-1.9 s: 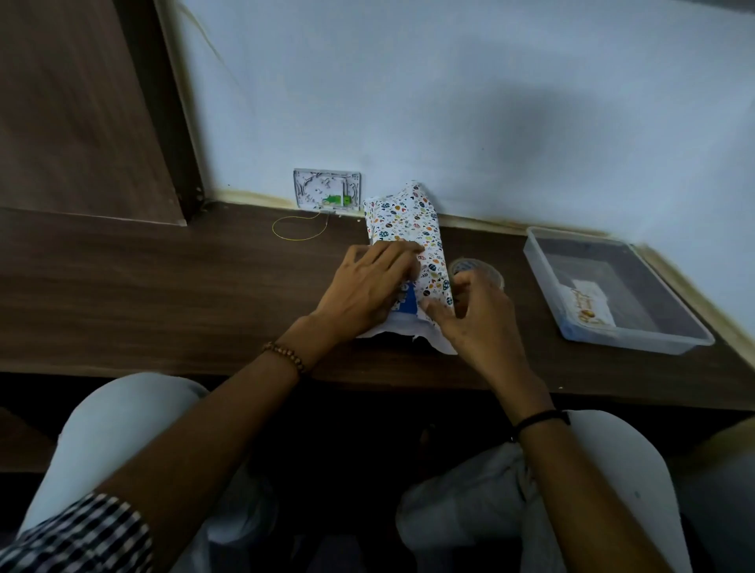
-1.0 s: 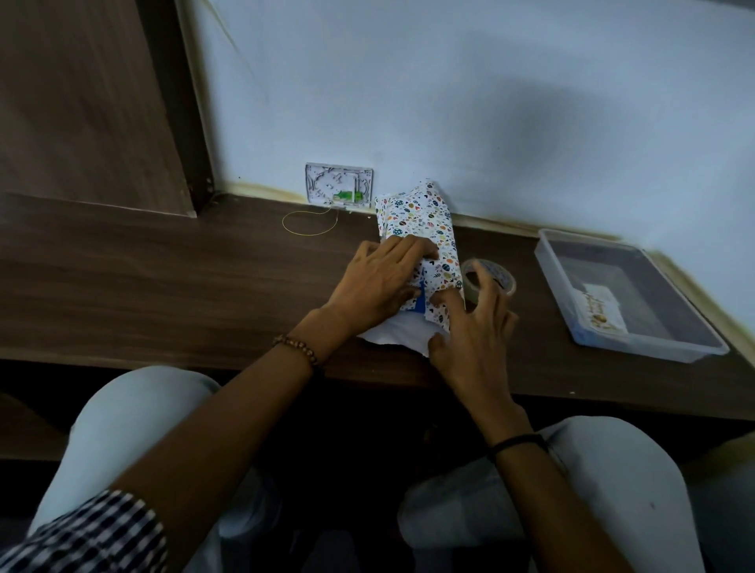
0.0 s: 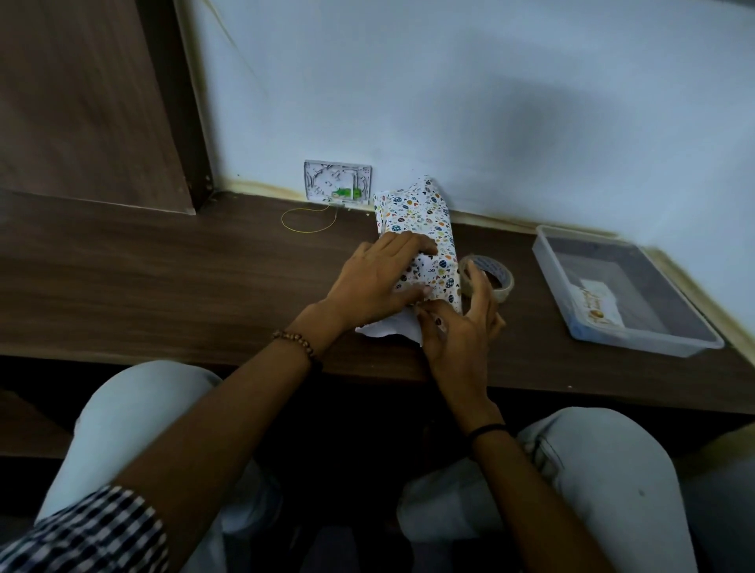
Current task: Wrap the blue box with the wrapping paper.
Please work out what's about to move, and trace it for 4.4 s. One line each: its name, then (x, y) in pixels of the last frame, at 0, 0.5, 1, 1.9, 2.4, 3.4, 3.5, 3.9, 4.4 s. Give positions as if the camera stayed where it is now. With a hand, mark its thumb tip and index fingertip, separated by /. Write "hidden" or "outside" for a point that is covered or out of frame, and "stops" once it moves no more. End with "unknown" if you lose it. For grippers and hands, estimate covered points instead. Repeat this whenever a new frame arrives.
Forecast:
left hand: (428, 286)/(433, 249) (416, 287)/(431, 248) (416, 289)/(431, 249) (417, 270)/(428, 243) (395, 278)/(378, 267) (373, 312)/(364, 306) (374, 313)/(365, 312) (378, 308)/(365, 322) (416, 302)/(387, 213)
right hand: (422, 304)/(422, 301) (410, 307)/(418, 297) (421, 312)/(420, 306) (415, 291)/(439, 238) stops

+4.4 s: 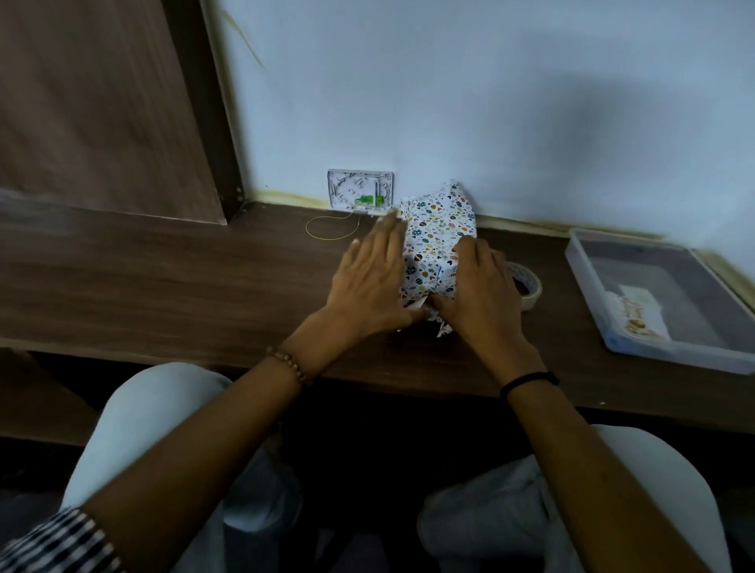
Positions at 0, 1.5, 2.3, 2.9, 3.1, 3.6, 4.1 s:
left hand: (432, 309)/(403, 220) (424, 284)/(446, 240) (425, 282)/(448, 237) (425, 283)/(447, 241) (428, 285)/(449, 238) (428, 287)/(449, 242) (428, 290)/(447, 246)
right hand: (426, 297)/(455, 246) (432, 330)/(455, 297) (449, 330)/(458, 324) (452, 332)/(459, 322) (459, 326)/(465, 333) (474, 321)/(486, 307) (454, 290)/(489, 254)

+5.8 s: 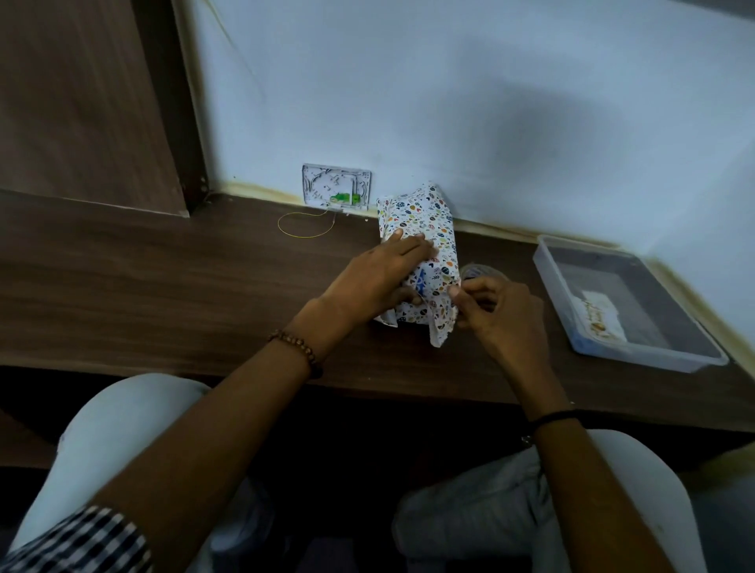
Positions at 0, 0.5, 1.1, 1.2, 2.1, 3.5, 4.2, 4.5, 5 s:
blue box: (421, 284) (418, 278) (419, 278) (421, 279) hidden hidden hidden (403, 312) (408, 309)
left hand: (411, 298)/(432, 248) (418, 289)/(433, 251) (418, 292)/(432, 253) (420, 293)/(432, 250) (421, 286)/(419, 237) (390, 307)/(409, 279) (386, 328)/(391, 327) (379, 333)/(387, 328) (376, 336)/(389, 326)
right hand: (451, 287)/(454, 288) (420, 292)/(455, 270) (435, 294)/(463, 267) (427, 294)/(462, 265) (432, 289)/(445, 259) (437, 337)/(446, 277) (427, 322)/(430, 318) (425, 319)/(424, 307) (430, 306)/(452, 283)

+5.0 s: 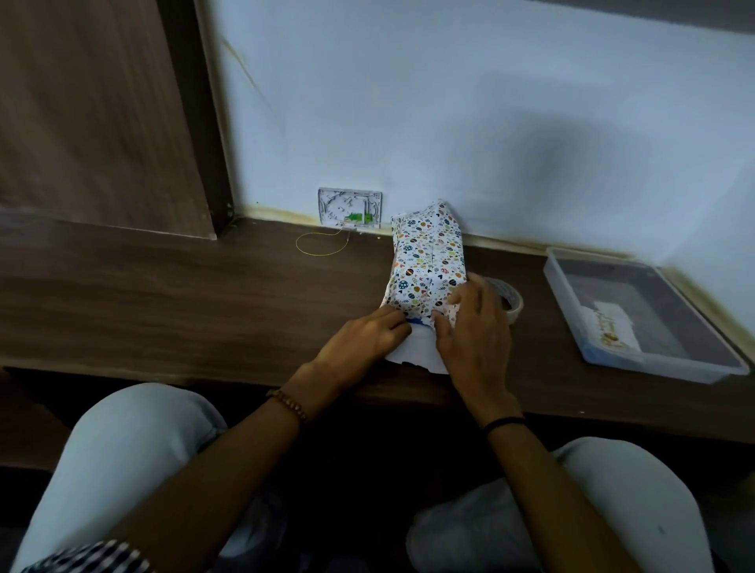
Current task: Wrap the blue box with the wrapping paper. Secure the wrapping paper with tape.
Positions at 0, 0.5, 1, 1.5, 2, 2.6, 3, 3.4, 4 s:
patterned wrapping paper: (427, 280) (426, 278) (429, 277) (433, 267) (432, 266) (432, 264) (421, 256) stops
left hand: (386, 346)/(398, 337) (402, 364)/(404, 342) (391, 340)/(392, 341) (405, 291)/(406, 288) (418, 297)/(434, 228) (426, 290)/(446, 255) (430, 278)/(440, 243) (424, 284)/(433, 250) (433, 273)/(442, 236)
right hand: (437, 318)/(457, 294) (427, 300)/(439, 268) (429, 300)/(429, 260) (425, 294)/(426, 262) (427, 293)/(433, 262) (430, 299)/(459, 267) (535, 304)/(531, 291) (508, 318)/(516, 291) (481, 283)/(479, 273)

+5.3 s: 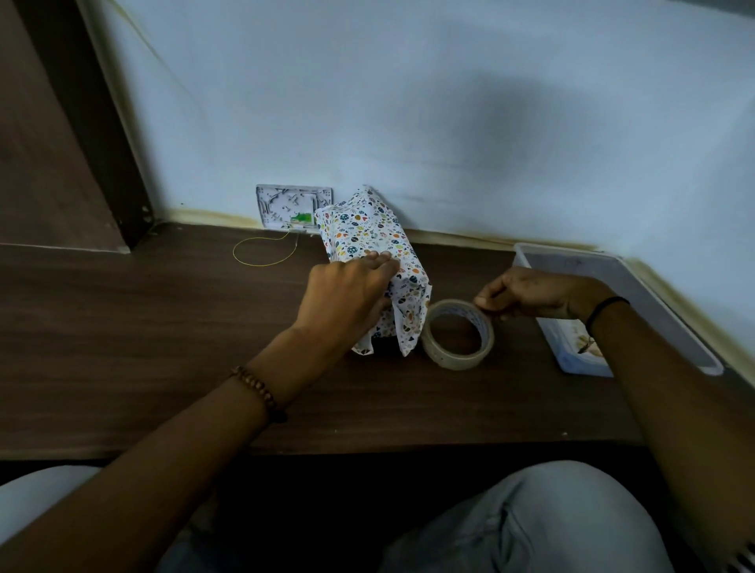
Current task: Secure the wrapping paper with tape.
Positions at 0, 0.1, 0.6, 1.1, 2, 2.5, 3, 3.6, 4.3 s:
small piece of clear tape: hidden hidden hidden hidden (460, 288) (404, 313) hidden hidden hidden
right hand: (482, 304)/(473, 311) (484, 306)/(474, 314) (489, 299)/(484, 302) (490, 303)/(482, 304) (473, 290)/(462, 300) (398, 311)/(397, 324) (390, 307)/(393, 329) (387, 297)/(378, 319) (396, 293)/(381, 312)

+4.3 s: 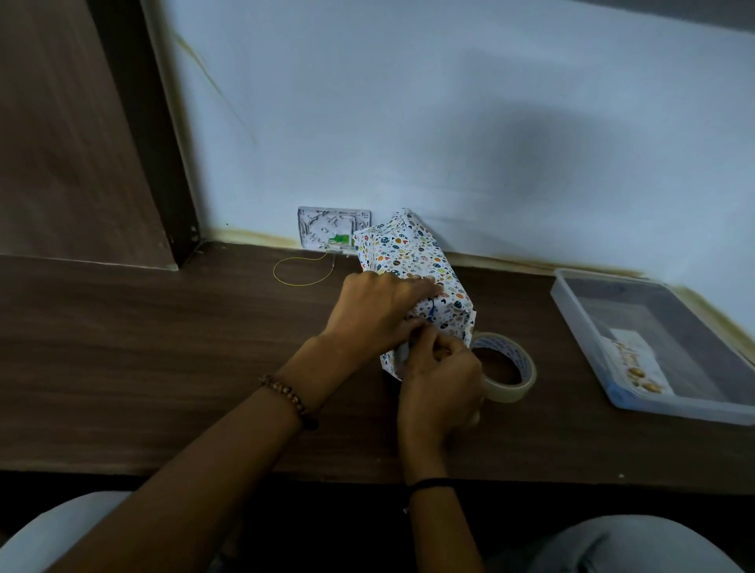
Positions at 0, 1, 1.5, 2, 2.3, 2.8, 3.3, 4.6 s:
left hand: (432, 314)/(444, 277) (425, 312)/(441, 279) (422, 314)/(440, 283) (417, 319)/(437, 285) (435, 326)/(447, 281) (436, 323)/(453, 275) (418, 315)/(447, 272) (434, 310)/(445, 271)
right hand: (441, 319)/(424, 337) (440, 320)/(421, 332) (436, 319)/(419, 327) (441, 329)/(426, 337) (439, 323)/(425, 330) (440, 321)/(424, 334) (448, 334)/(431, 349) (463, 321)/(424, 346)

